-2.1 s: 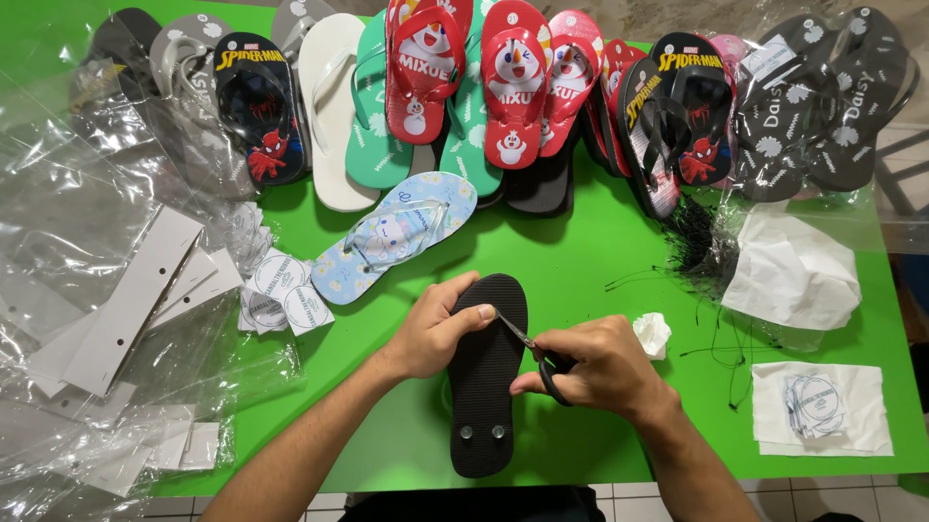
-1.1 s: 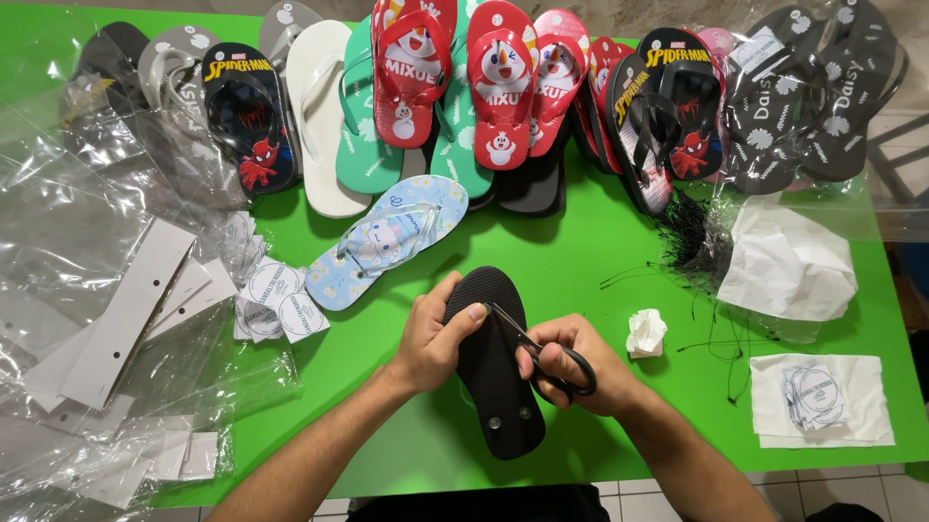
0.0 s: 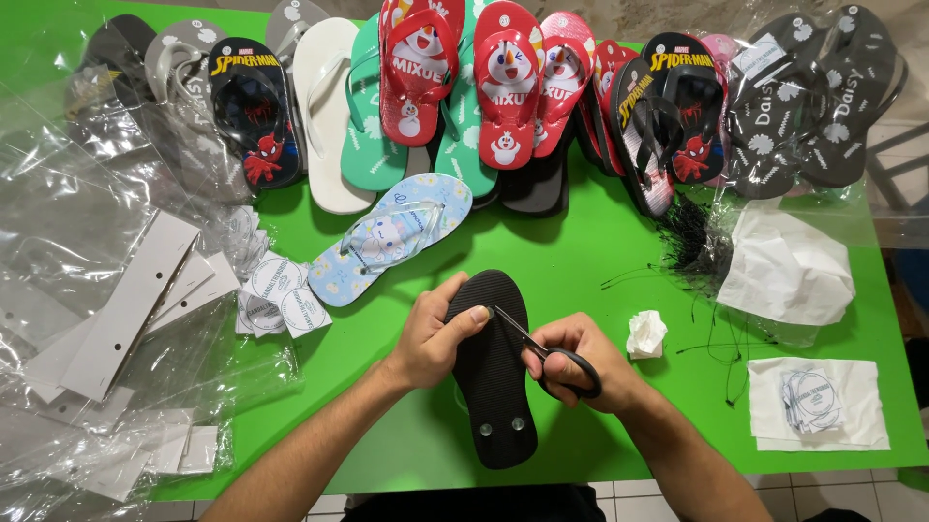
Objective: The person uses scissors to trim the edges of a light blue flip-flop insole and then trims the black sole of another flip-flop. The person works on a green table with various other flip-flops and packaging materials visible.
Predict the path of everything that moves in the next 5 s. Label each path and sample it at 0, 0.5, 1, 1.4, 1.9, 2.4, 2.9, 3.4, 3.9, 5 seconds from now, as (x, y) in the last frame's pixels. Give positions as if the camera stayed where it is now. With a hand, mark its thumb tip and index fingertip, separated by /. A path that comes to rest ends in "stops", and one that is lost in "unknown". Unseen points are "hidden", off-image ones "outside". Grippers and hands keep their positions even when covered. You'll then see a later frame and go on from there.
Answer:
light blue flip-flop with black sole: (491, 370) (476, 393) (488, 379) (490, 373) (488, 378) (491, 372) (480, 384) (487, 374) (485, 382) (469, 397)
left hand: (484, 305)/(475, 320) (493, 319)/(488, 330) (489, 312)/(482, 323) (486, 308)/(480, 321) (489, 316)/(480, 327) (486, 311)/(477, 324) (489, 318)/(482, 326) (486, 311)/(479, 321) (488, 316)/(481, 327) (483, 329)/(501, 327)
right hand: (548, 363)/(532, 377) (547, 405)/(553, 395) (556, 365)/(539, 392) (550, 362)/(534, 378) (553, 386)/(540, 390) (558, 367)/(533, 385) (517, 404)/(538, 378) (553, 364)/(528, 386) (548, 389)/(543, 389) (560, 387)/(557, 398)

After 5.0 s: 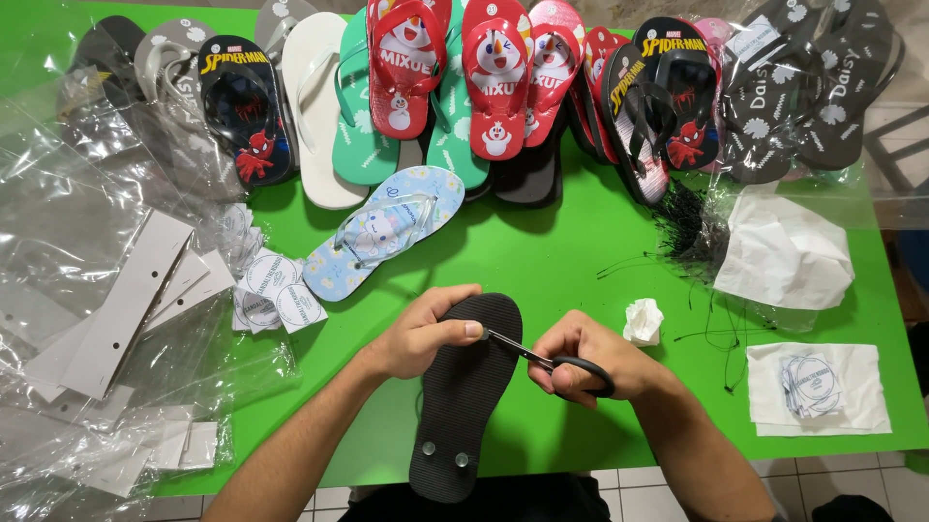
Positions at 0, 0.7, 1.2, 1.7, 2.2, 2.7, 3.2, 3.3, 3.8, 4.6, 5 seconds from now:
light blue flip-flop with black sole: (463, 394) (478, 367) (472, 375) (475, 370) (471, 378) (466, 382) (460, 387) (459, 386) (456, 388) (416, 419) (423, 406)
black-handled scissors: (552, 364) (537, 354) (544, 358) (540, 355) (543, 361) (542, 363) (543, 364) (543, 365) (543, 364) (534, 390) (551, 376)
left hand: (476, 326)/(495, 323) (476, 306)/(470, 315) (475, 312)/(468, 320) (474, 309)/(465, 320) (474, 314)/(467, 325) (475, 316)/(467, 328) (475, 322)/(470, 331) (474, 325)/(475, 331) (476, 327)/(487, 327) (473, 360)/(482, 359) (476, 338)/(497, 332)
right hand: (551, 383)/(551, 394) (526, 367)/(519, 382) (532, 383)/(535, 380) (534, 375)/(528, 381) (541, 382)/(530, 388) (548, 381)/(536, 391) (547, 382)/(539, 392) (552, 384)/(538, 394) (550, 378)/(541, 396) (526, 437)/(561, 398) (531, 410)/(542, 387)

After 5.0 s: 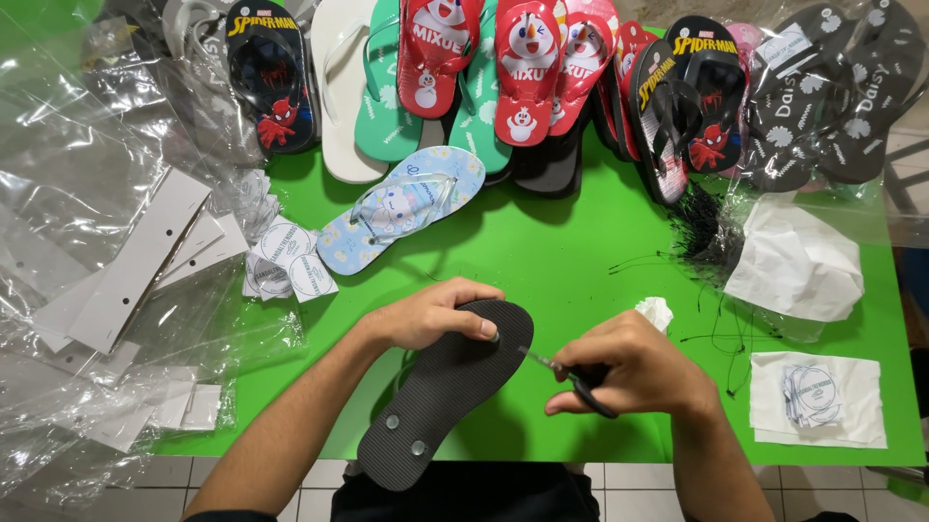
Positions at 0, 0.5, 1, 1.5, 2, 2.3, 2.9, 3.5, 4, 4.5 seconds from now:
light blue flip-flop with black sole: (437, 394) (468, 390) (489, 377) (524, 367) (527, 395) (527, 403) (531, 362) (526, 376) (522, 370) (485, 380)
black-handled scissors: (570, 374) (588, 320) (586, 311) (564, 339) (547, 359) (537, 363) (566, 335) (560, 342) (560, 333) (576, 326)
left hand: (495, 331)/(515, 326) (512, 331)/(520, 317) (503, 306)/(511, 311) (486, 311)/(515, 298) (498, 307)/(530, 302) (515, 320)/(515, 317) (522, 347)/(509, 230) (490, 278)/(530, 269) (526, 340)/(520, 265) (495, 298)/(512, 277)
right hand: (548, 406)/(560, 384) (562, 346)/(574, 315) (548, 335)/(562, 323) (534, 364)/(536, 358) (521, 385)/(531, 387) (505, 380)/(518, 385) (532, 349)/(535, 350) (528, 357)/(530, 356) (534, 341)/(529, 345) (542, 356)/(549, 319)

